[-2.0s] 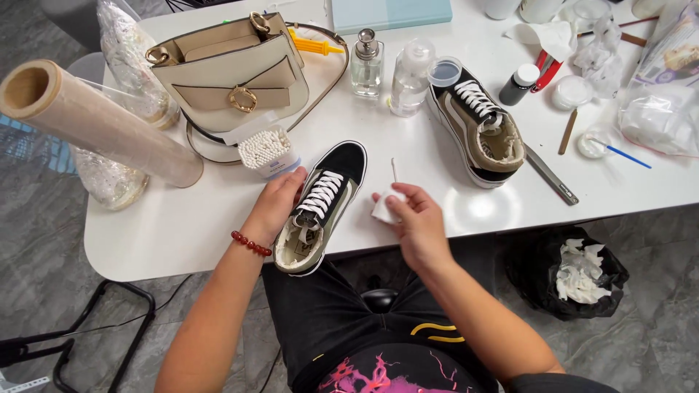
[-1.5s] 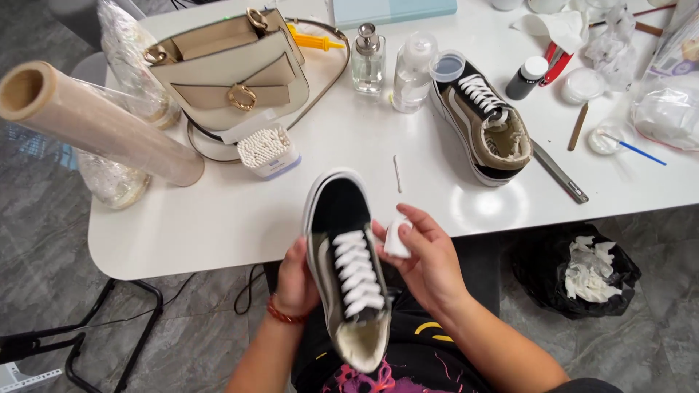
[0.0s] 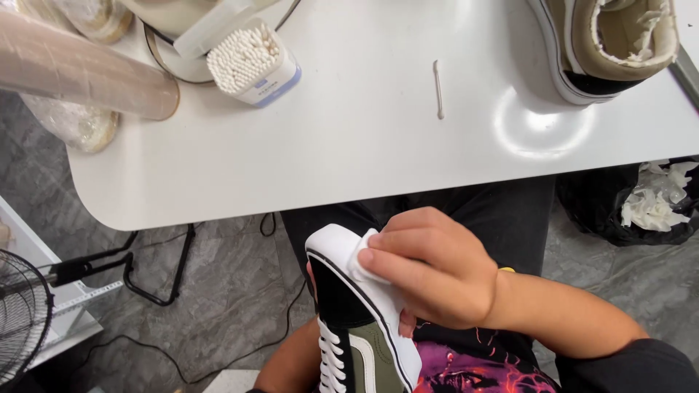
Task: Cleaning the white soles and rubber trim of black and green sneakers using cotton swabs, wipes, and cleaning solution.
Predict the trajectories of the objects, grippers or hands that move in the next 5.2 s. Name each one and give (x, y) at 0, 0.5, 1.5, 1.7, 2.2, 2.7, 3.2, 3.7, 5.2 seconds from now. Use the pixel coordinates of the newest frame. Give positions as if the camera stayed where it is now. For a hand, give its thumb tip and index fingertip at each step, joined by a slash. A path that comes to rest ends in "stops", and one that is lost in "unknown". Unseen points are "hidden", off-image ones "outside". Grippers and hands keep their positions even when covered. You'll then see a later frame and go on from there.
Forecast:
black and green sneaker: (360, 327) (355, 328) (354, 332) (356, 329) (361, 331) (366, 330) (370, 334) (354, 280) (375, 305)
folded white wipe: (366, 258) (406, 249) (400, 270) (415, 259) (400, 287) (398, 269) (403, 265) (400, 218) (434, 302)
left hand: (295, 277)/(361, 294) (294, 262)/(395, 296) (287, 276)/(399, 266) (290, 272)/(396, 264) (305, 259)/(409, 259) (307, 211)/(414, 225) (290, 159)/(400, 186) (263, 70)/(413, 108) (327, 323)/(391, 262)
right hand: (379, 301)/(371, 254) (418, 241)/(406, 222) (409, 303)/(400, 262) (409, 278)/(399, 264) (404, 284)/(397, 268) (401, 278)/(395, 261) (395, 264)/(391, 254) (398, 211)/(398, 208) (425, 310)/(419, 290)

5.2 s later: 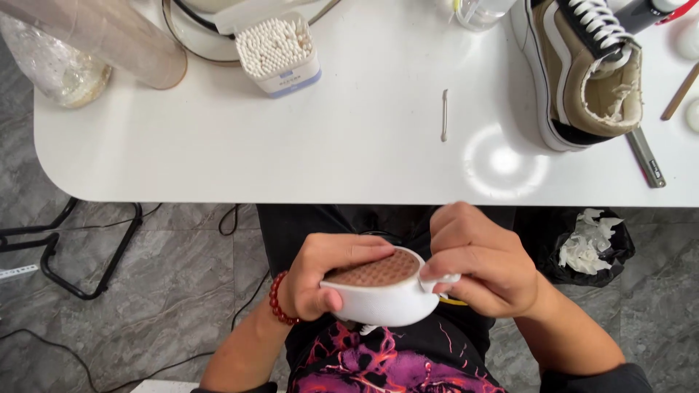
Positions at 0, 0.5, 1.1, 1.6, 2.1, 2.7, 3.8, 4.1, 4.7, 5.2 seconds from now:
black and green sneaker: (374, 286) (379, 275) (381, 277) (354, 269) (347, 272) (346, 271) (368, 256) (370, 238) (374, 207) (356, 190)
folded white wipe: (439, 282) (410, 303) (447, 259) (425, 290) (433, 277) (449, 248) (441, 266) (497, 325) (401, 311) (399, 327)
left hand: (329, 298)/(386, 248) (376, 307)/(388, 240) (361, 309)/(380, 243) (370, 319)/(372, 239) (371, 320)/(365, 238) (366, 328)/(357, 239) (403, 308)/(332, 214) (437, 311)/(288, 212) (406, 305)/(331, 259) (405, 284)/(404, 268)
right hand: (428, 290)/(426, 270) (410, 313)/(402, 289) (442, 266)/(436, 248) (423, 297)/(416, 274) (426, 279)/(423, 257) (449, 246)/(452, 224) (445, 265)/(434, 250) (514, 314)/(494, 286) (387, 298)/(405, 294) (386, 308)/(407, 310)

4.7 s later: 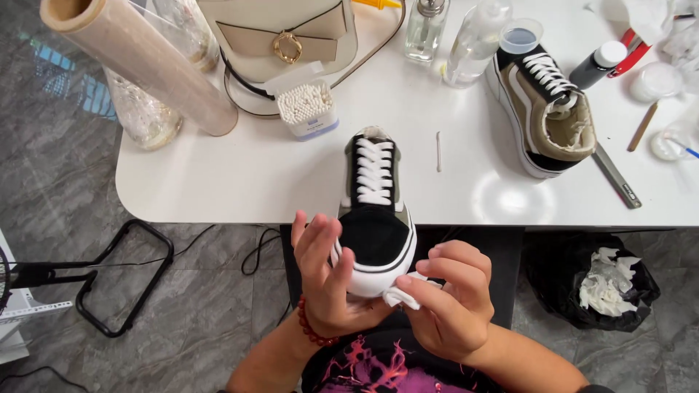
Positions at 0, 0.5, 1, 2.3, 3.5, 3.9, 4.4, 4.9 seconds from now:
black and green sneaker: (375, 207) (363, 203) (355, 206) (342, 213) (341, 224) (340, 226) (340, 226) (332, 221)
folded white wipe: (402, 294) (400, 305) (401, 293) (394, 255) (392, 246) (378, 280) (387, 272) (376, 280)
left hand: (406, 292)/(343, 241) (407, 281)/(402, 259) (399, 274)/(385, 260) (377, 294)/(359, 299) (364, 303)/(352, 315) (363, 306)/(352, 315) (370, 305)/(362, 320) (364, 297)/(344, 311)
right hand: (391, 287)/(402, 275) (390, 295)/(404, 286) (395, 286)/(402, 271) (393, 251)/(390, 237) (391, 245)/(389, 232) (386, 281)/(376, 262) (394, 271)/(384, 252) (384, 276)/(375, 256)

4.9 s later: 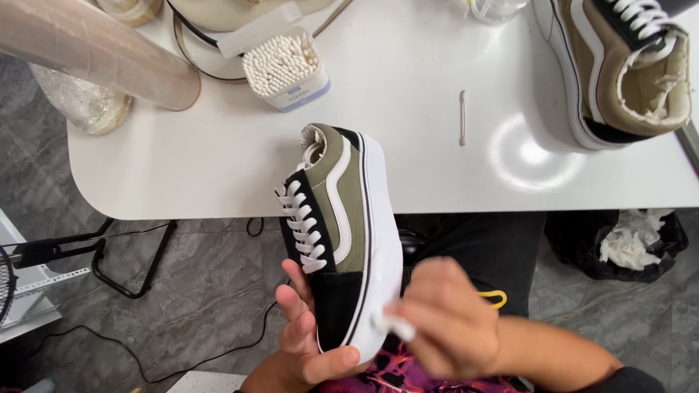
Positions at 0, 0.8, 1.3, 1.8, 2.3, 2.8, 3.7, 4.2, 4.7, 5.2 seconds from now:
black and green sneaker: (342, 235) (331, 250) (381, 245) (436, 239) (428, 229) (415, 219) (418, 223) (407, 233) (390, 245) (421, 222)
folded white wipe: (394, 325) (386, 244) (430, 221) (527, 253) (524, 193) (516, 181) (501, 225) (495, 213) (481, 222) (478, 226)
left hand: (379, 325)/(355, 353) (356, 305)/(327, 326) unknown
right hand: (404, 315)/(394, 301) (389, 242)/(389, 232) (441, 216)/(428, 206) (542, 244)/(519, 216) (517, 211)/(517, 200) (506, 202)/(510, 190) (496, 224)/(501, 204) (489, 239)/(493, 218) (488, 234)/(485, 216) (483, 230)/(480, 213)

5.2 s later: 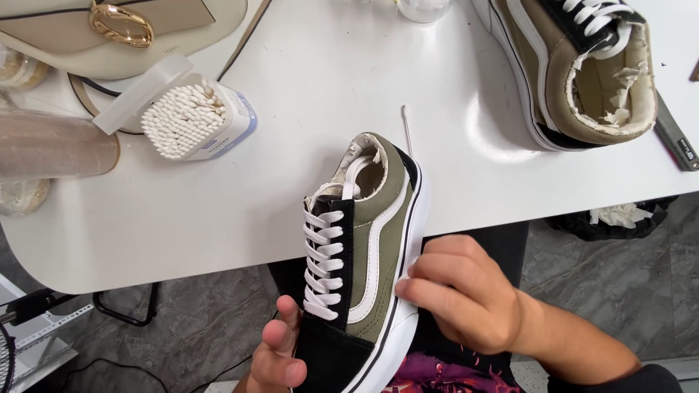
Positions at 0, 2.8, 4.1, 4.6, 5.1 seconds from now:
folded white wipe: (406, 282) (416, 303) (445, 262) (435, 228) (424, 249)
right hand: (415, 282)/(405, 270) (417, 328)/(403, 301) (441, 254)/(443, 245) (421, 256)/(418, 241) (419, 255)/(414, 245)

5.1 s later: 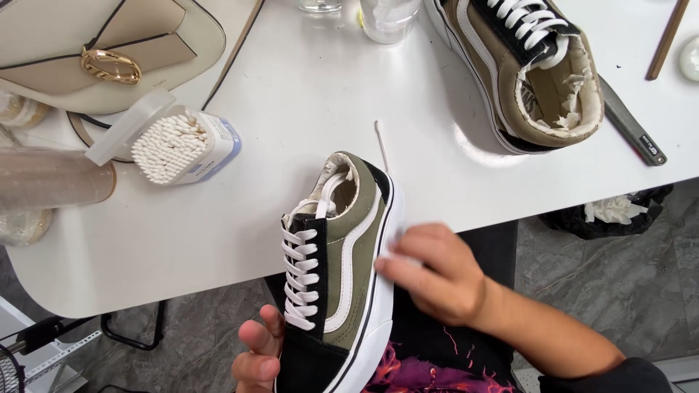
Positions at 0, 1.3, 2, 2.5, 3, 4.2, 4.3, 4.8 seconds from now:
black and green sneaker: (333, 273) (349, 286) (365, 282) (367, 281) (372, 283) (378, 283) (379, 281) (385, 271)
folded white wipe: (393, 246) (398, 283) (411, 332) (407, 368) (410, 372) (424, 358) (412, 390) (444, 351)
left hand: outside outside outside outside outside outside outside (420, 380)/outside
right hand: (390, 253)/(382, 242) (412, 287)/(394, 283) (426, 340)/(405, 328) (422, 367)/(403, 355) (419, 374)/(403, 361) (424, 378)/(413, 368) (422, 385)/(408, 375) (444, 351)/(433, 353)

